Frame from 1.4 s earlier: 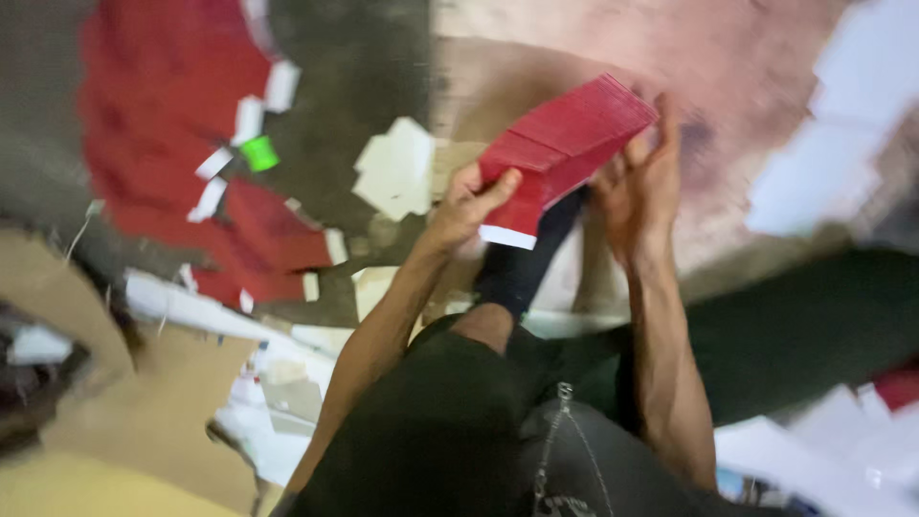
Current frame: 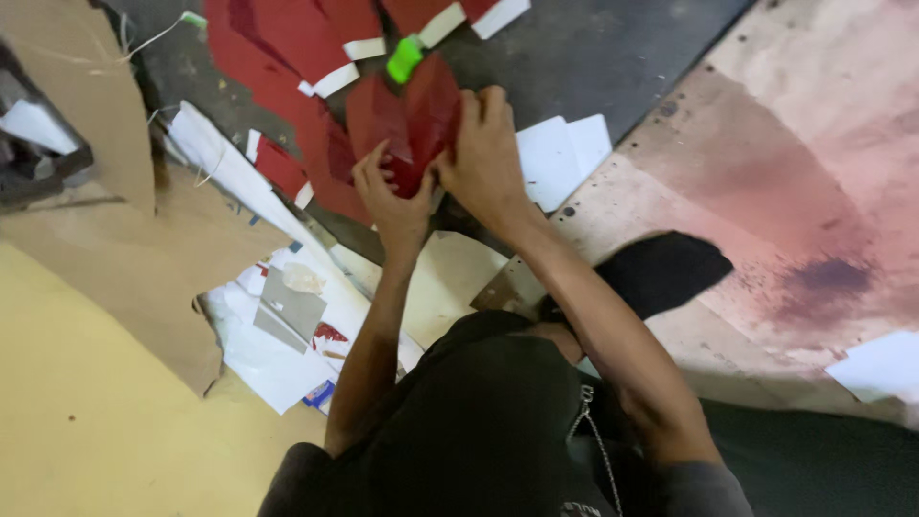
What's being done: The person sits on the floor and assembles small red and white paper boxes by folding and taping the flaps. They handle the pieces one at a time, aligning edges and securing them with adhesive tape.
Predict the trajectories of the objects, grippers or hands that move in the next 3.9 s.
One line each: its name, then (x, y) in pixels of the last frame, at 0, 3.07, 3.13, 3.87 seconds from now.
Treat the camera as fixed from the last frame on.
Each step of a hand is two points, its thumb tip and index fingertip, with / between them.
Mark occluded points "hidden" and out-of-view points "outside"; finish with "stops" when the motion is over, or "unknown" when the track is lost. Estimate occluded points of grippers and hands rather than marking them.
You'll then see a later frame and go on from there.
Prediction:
red paper box blanks with white tab: (406, 126) (462, 131) stops
bunch of red paper box blanks: hidden outside outside (844, 381)
left hand: (425, 178)/(380, 151) outside outside (789, 377)/(854, 347)
right hand: (441, 161)/(465, 94) outside outside (814, 421)/outside

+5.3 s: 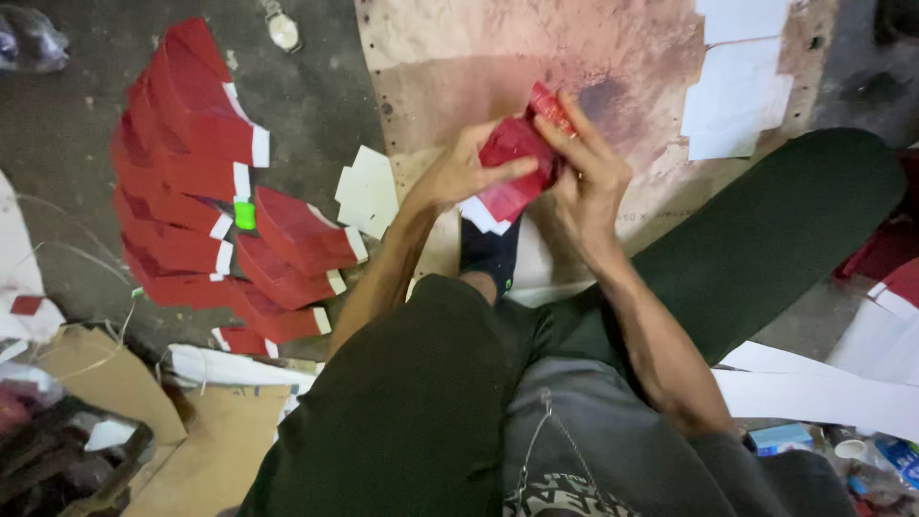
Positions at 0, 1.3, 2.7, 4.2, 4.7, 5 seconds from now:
bunch of red paper box blanks: (517, 161) (508, 115) (525, 81) (511, 125) (522, 106) (507, 120)
left hand: (528, 187)/(538, 159) (525, 148)/(471, 62) (500, 129)/(498, 100) (518, 143)/(495, 101) (508, 127)/(498, 103) (504, 135)/(507, 98)
right hand: (580, 144)/(570, 112) (565, 100)/(555, 71) (499, 183)/(504, 88) (516, 149)/(571, 75) (498, 204)/(501, 136) (542, 174)/(535, 113)

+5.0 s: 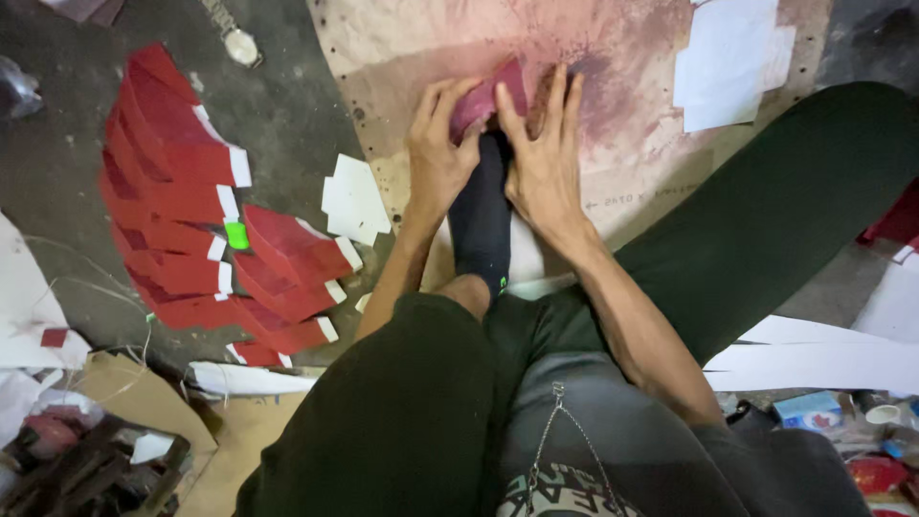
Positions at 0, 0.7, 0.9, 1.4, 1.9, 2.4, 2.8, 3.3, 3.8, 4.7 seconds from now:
bunch of red paper box blanks: (488, 101) (482, 77) (485, 80) (488, 83) (487, 73) (517, 88) (644, 118) outside outside outside
left hand: (488, 116)/(485, 76) (488, 110)/(465, 65) (488, 108)/(467, 69) (490, 115)/(467, 69) (486, 112)/(464, 60) (500, 110)/(473, 51) (588, 130)/(581, 46) (585, 155)/(604, 123) (575, 145)/(584, 129) (566, 149)/(566, 121)
right hand: (535, 152)/(516, 89) (507, 152)/(523, 104) (505, 150)/(509, 108) (516, 138)/(513, 112) (502, 113)/(552, 41) (538, 114)/(592, 16) (612, 156)/(640, 107) outside outside (600, 231)/(595, 182)

